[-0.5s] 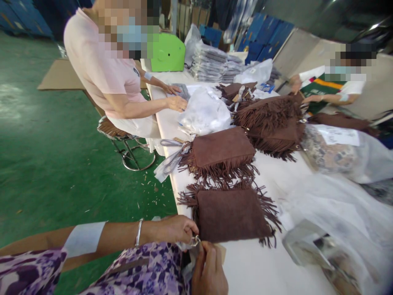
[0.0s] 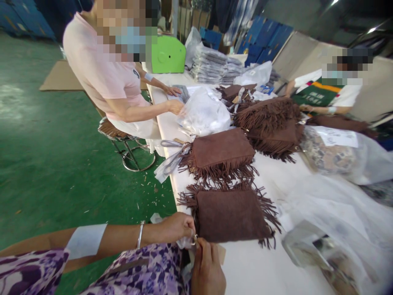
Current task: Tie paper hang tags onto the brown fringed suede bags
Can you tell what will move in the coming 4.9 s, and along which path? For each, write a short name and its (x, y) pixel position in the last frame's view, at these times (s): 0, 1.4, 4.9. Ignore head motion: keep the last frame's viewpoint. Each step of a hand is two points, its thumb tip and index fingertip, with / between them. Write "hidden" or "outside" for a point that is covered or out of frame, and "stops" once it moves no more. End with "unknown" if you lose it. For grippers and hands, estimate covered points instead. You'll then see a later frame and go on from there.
left hand: (191, 234)/(193, 236) (197, 234)/(196, 233) (195, 227)/(197, 230)
right hand: (199, 247)/(198, 241) (203, 235)/(200, 231) (213, 263)/(208, 247)

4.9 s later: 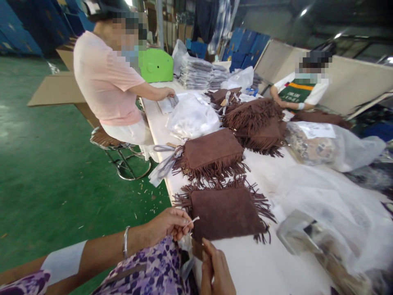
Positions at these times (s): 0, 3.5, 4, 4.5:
brown fringed suede bag: (224, 213) hidden (213, 144) (213, 144)
right hand: (208, 256)/(204, 242) outside unknown

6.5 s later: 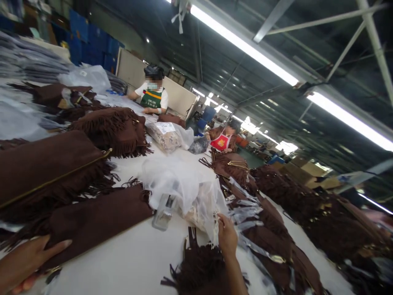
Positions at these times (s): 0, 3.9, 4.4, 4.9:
brown fringed suede bag: hidden (82, 227) (81, 227) (65, 240)

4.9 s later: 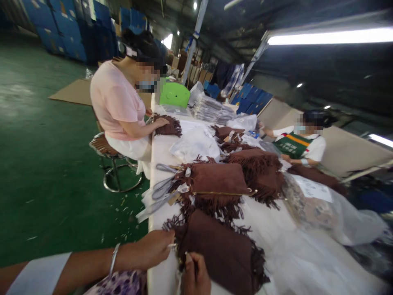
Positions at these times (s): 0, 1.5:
brown fringed suede bag: (218, 251) (208, 253)
left hand: (166, 249)/(171, 247) (166, 263)/(164, 270)
right hand: (191, 256)/(188, 259) (170, 266)/(169, 256)

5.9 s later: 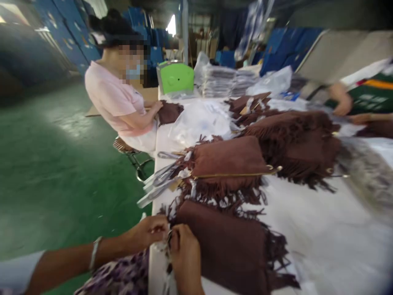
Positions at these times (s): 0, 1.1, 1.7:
brown paper hang tag: hidden (171, 280) (165, 269)

